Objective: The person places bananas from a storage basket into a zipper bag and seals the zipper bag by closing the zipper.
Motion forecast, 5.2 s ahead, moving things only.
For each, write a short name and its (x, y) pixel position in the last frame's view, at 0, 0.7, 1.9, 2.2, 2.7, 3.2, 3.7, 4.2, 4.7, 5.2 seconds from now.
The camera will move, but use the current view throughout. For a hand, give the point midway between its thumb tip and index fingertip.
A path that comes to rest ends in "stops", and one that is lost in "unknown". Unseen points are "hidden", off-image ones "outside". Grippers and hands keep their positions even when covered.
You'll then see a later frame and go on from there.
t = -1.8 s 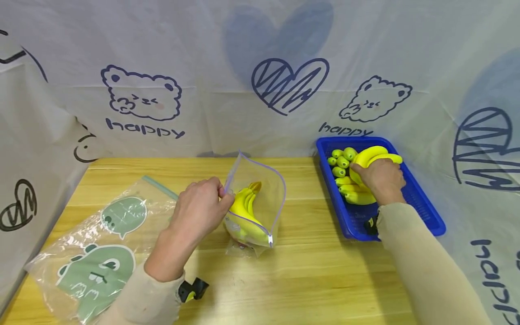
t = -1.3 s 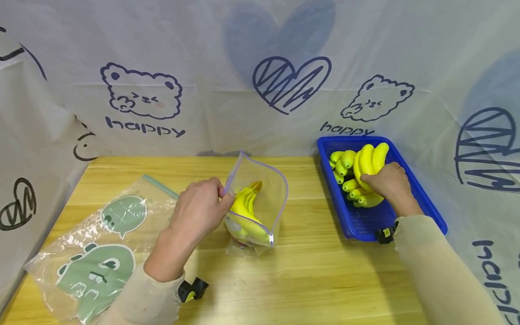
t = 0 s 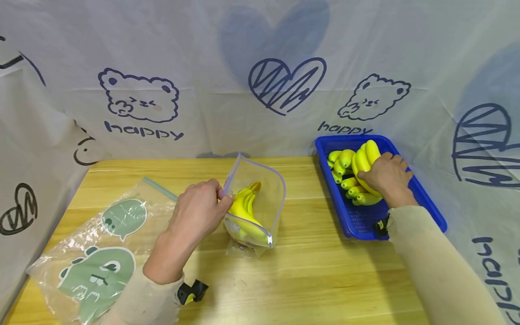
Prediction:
yellow banana bunch: (367, 164) (367, 161) (312, 165) (291, 179) (280, 198) (268, 195) (268, 193) (259, 194) (254, 193) (254, 199)
clear bag with purple zipper: (254, 206) (254, 206) (257, 206) (256, 212) (256, 218) (259, 222) (262, 223) (259, 218) (259, 214) (256, 215)
left hand: (222, 198) (222, 198) (225, 196) (230, 196) (231, 194) (236, 196) (245, 198) (242, 198) (240, 195) (230, 196)
right hand: (366, 164) (365, 164) (313, 161) (290, 176) (264, 189) (255, 176) (257, 172) (252, 183) (249, 185) (260, 209)

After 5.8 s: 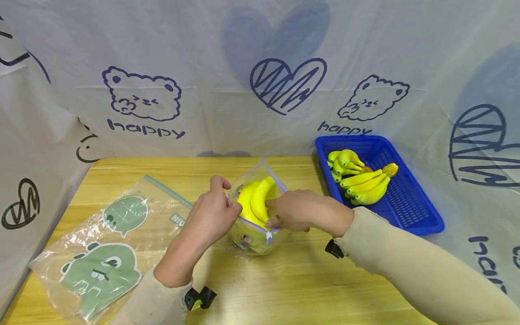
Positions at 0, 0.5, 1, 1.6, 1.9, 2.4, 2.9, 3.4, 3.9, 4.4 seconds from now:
yellow banana bunch: (253, 237) (253, 237) (249, 244) (251, 238) (255, 237) (251, 238) (240, 234) (239, 234) (245, 225) hidden
left hand: (232, 194) (226, 193) (239, 179) (235, 181) (241, 184) (234, 178) (225, 169) (227, 169) (226, 203) (203, 194)
right hand: (265, 214) (287, 194) (272, 193) (266, 182) (266, 181) (269, 180) (268, 182) (269, 161) (283, 165) (300, 173)

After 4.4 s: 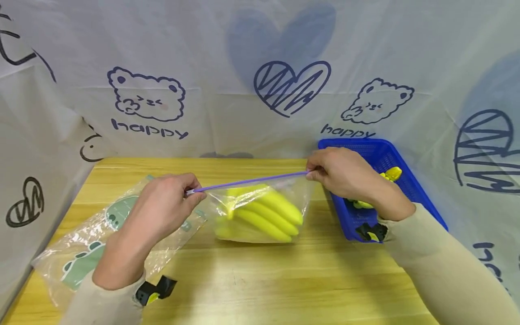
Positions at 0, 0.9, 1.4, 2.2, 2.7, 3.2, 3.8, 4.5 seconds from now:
yellow banana bunch: (262, 210) (263, 220) (265, 215) (257, 228) (254, 234) (256, 238) (257, 239) (252, 229)
clear bag with purple zipper: (258, 209) (259, 218) (262, 214) (259, 223) (254, 230) (256, 232) (256, 235) (249, 226)
left hand: (205, 195) (216, 195) (209, 195) (198, 193) (202, 195) (201, 198) (210, 200) (207, 194)
right hand: (303, 176) (270, 191) (270, 188) (218, 191) (211, 191) (221, 196) (224, 200) (241, 195)

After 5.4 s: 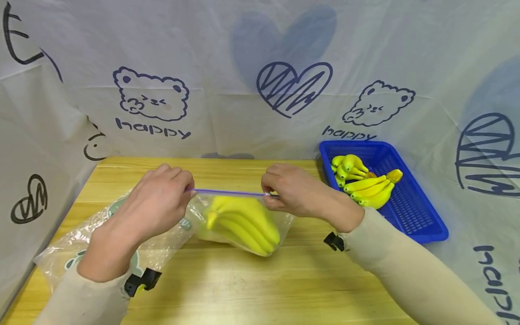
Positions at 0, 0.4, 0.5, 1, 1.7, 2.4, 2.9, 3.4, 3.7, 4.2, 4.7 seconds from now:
yellow banana bunch: (244, 224) (244, 222) (244, 223) (242, 225) (244, 222) (244, 220) (252, 210) (272, 169) (271, 182) (269, 195) (271, 187)
clear bag with purple zipper: (241, 221) (242, 221) (242, 222) (240, 223) (242, 221) (242, 219) (251, 208) (271, 167) (273, 185) (272, 201) (273, 194)
left hand: (193, 191) (194, 191) (195, 190) (193, 192) (193, 191) (190, 193) (199, 183) (226, 160) (231, 201) (234, 230) (252, 209)
right hand: (266, 194) (273, 194) (273, 195) (272, 199) (275, 194) (290, 191) (300, 175) (315, 149) (317, 185) (315, 219) (266, 204)

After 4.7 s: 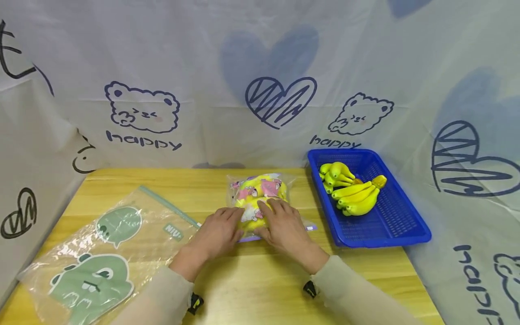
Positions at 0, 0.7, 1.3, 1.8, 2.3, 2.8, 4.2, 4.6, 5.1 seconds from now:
yellow banana bunch: (262, 194) (270, 187) (272, 184) (276, 178) (276, 177) (279, 179) stops
clear bag with purple zipper: (263, 200) (269, 194) (274, 188) (276, 182) stops
clear zipper bag with green dinosaur: (107, 255) (107, 255) (107, 255) (107, 255) (107, 255) (110, 255) (149, 238) (149, 239) (152, 235)
left hand: (243, 217) (251, 207) (248, 201) (246, 200) (232, 204) (189, 207) (195, 232) (211, 238) (208, 231)
right hand: (257, 211) (269, 203) (270, 192) (273, 186) (273, 188) (251, 203) (233, 229) (232, 229) (228, 226)

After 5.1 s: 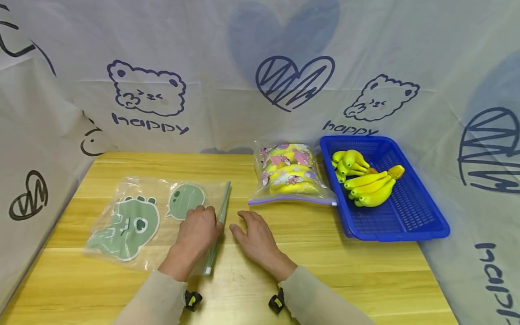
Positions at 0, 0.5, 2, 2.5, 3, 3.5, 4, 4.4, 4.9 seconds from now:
clear zipper bag with green dinosaur: (158, 224) (183, 212) (235, 200) (237, 197) (234, 199) (230, 201) (242, 209) (245, 209) (238, 206)
left hand: (215, 219) (221, 204) (202, 167) (217, 178) (217, 173) (212, 168) (227, 185) (226, 194) (221, 193)
right hand: (235, 215) (240, 204) (282, 167) (269, 169) (262, 165) (262, 190) (266, 183) stops

